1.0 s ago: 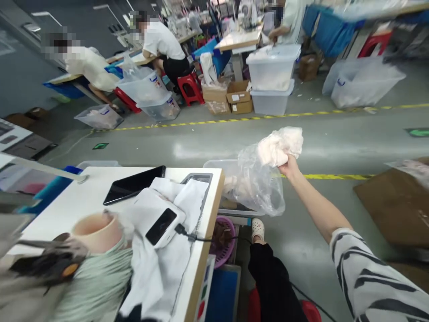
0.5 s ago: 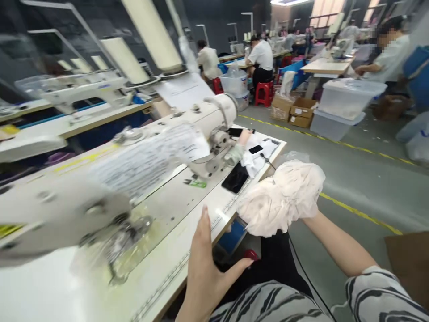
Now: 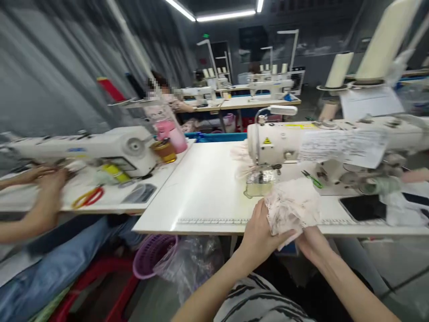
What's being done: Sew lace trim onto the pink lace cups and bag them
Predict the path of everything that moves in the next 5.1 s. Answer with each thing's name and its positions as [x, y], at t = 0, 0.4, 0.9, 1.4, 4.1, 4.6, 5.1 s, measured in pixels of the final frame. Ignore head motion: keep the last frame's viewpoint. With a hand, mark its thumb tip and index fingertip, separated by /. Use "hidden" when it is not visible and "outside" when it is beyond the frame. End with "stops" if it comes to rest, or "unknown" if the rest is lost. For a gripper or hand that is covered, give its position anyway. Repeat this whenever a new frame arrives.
bundle of pale pink lace cups: [293, 207] [221, 195] [212, 188] [206, 192] [217, 203] [220, 203] [215, 196]
left hand: [295, 232]/[283, 199] [209, 199]/[210, 190] [202, 204]/[202, 184] [215, 210]/[214, 195] [211, 195]/[217, 186] [214, 201]/[221, 190] [215, 192]/[221, 183]
right hand: [290, 213]/[285, 202] [221, 209]/[220, 198] unknown

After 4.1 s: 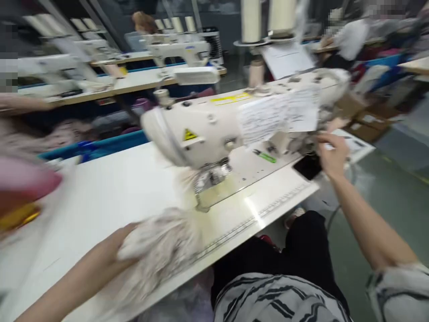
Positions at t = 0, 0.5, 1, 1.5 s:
bundle of pale pink lace cups: [160, 250] [161, 254] [147, 248] [138, 253]
left hand: [141, 249]/[150, 225] [148, 259]/[155, 233] [144, 244]/[154, 218] [91, 236]/[127, 234]
right hand: [316, 144]/[312, 141] [165, 213]/[163, 206] [156, 215]/[160, 202] [168, 217]/[146, 197]

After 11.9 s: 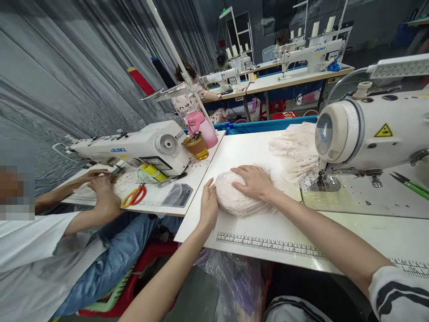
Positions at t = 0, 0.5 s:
left hand: [212, 190]/[211, 176] [255, 196]/[237, 171]
right hand: [233, 184]/[231, 170] [237, 180]/[240, 165]

